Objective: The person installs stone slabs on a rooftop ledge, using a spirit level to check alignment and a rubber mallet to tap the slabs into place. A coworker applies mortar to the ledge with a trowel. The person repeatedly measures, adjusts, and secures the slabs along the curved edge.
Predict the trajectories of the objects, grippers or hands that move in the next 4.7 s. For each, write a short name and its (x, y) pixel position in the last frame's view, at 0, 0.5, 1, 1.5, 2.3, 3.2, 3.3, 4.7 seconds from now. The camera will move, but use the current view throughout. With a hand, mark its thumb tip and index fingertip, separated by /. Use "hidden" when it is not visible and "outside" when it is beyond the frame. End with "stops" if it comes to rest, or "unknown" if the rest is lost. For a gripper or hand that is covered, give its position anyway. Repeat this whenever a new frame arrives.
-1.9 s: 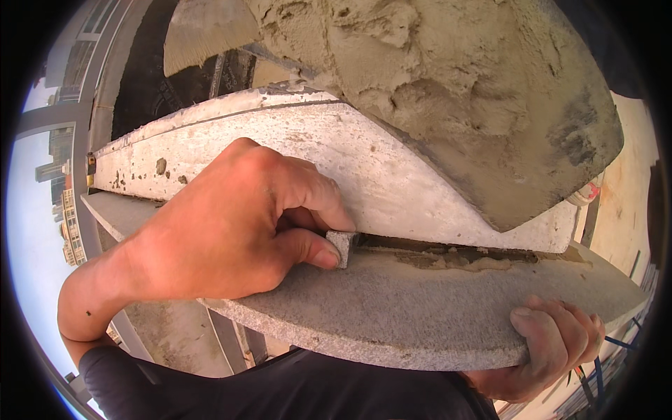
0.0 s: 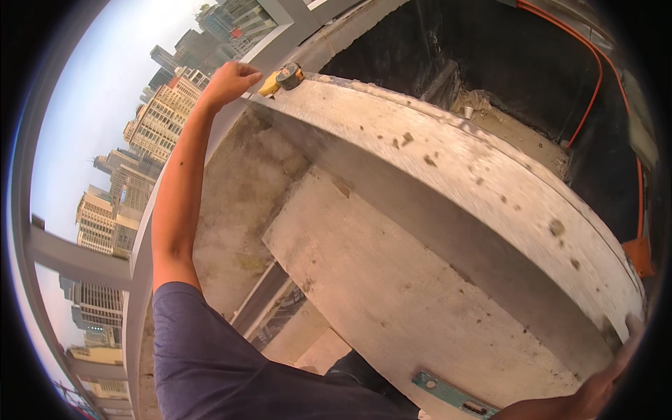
large dark stone slab: (462, 226) (365, 243) (378, 179) (385, 213) (387, 219) (478, 216) (480, 219) (544, 246)
left hand: (260, 76)/(256, 75) (270, 100)/(260, 101) (265, 104)/(264, 102) (265, 105)/(264, 103) (265, 105)/(264, 103) (285, 72)/(290, 66) (284, 72)/(290, 65) (307, 98)/(316, 76)

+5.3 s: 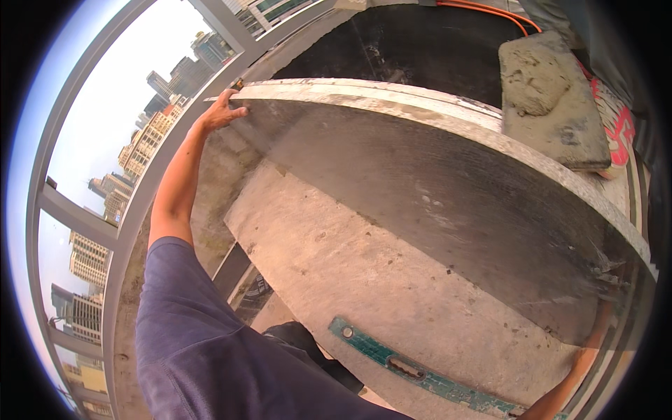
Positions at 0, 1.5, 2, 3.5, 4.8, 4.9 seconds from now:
large dark stone slab: (441, 194) (241, 120) (232, 123) (238, 135) (237, 127) (236, 128)
rubber mallet with wooden handle: hidden (294, 51) (217, 72) (205, 70) (208, 79) (207, 78)
left hand: (249, 113)/(239, 92) (215, 101)/(219, 104) (214, 118)/(225, 106) (209, 120)/(226, 111) (209, 115)/(227, 108) (210, 114)/(228, 108)
right hand: (588, 348)/(594, 348) (376, 30)/(367, 27) (233, 65)/(231, 60) (199, 70)/(199, 66) stops

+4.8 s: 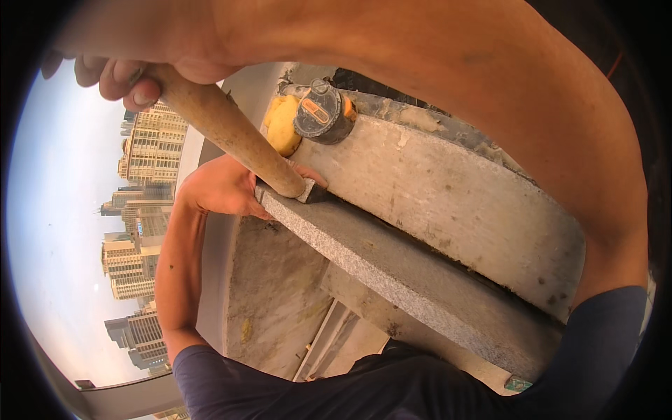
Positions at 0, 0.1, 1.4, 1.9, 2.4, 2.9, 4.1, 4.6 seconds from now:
large dark stone slab: (410, 268) (409, 272) (405, 279) (410, 274) (409, 275) (409, 278) (512, 216) (609, 275)
rubber mallet with wooden handle: (200, 110) (194, 107) (190, 105) (182, 70) (187, 70) (186, 74) hidden (550, 365)
left hand: (279, 229)/(315, 182) (281, 231)/(317, 182) (274, 231)/(317, 194) (270, 225)/(321, 186) (265, 224)/(319, 189) (274, 233)/(313, 185) (266, 199)/(323, 150) (415, 289)/(476, 312)
right hand: (155, 90)/(151, 78) (154, 89)/(150, 77) (171, 80)/(166, 70) (169, 89)/(164, 79) (171, 86)/(167, 78) (176, 84)/(172, 77) outside (539, 343)/(546, 340)

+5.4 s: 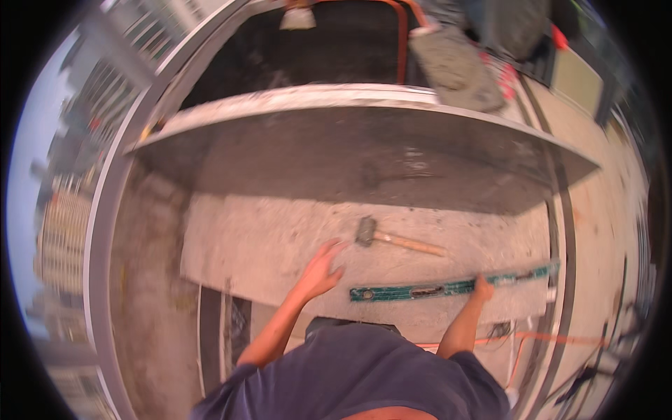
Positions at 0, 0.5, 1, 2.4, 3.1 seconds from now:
green spirit level: (457, 287) (389, 263) (224, 96) (152, 186) (173, 162)
left hand: (341, 270)/(345, 243) (405, 265)/(414, 225) (236, 189)/(223, 181) (205, 176)/(185, 179) (221, 154)/(207, 150)
right hand: (476, 272)/(484, 281) (449, 245)/(480, 220) (426, 227)/(429, 220) (465, 255)/(480, 253) (460, 250)/(475, 249)

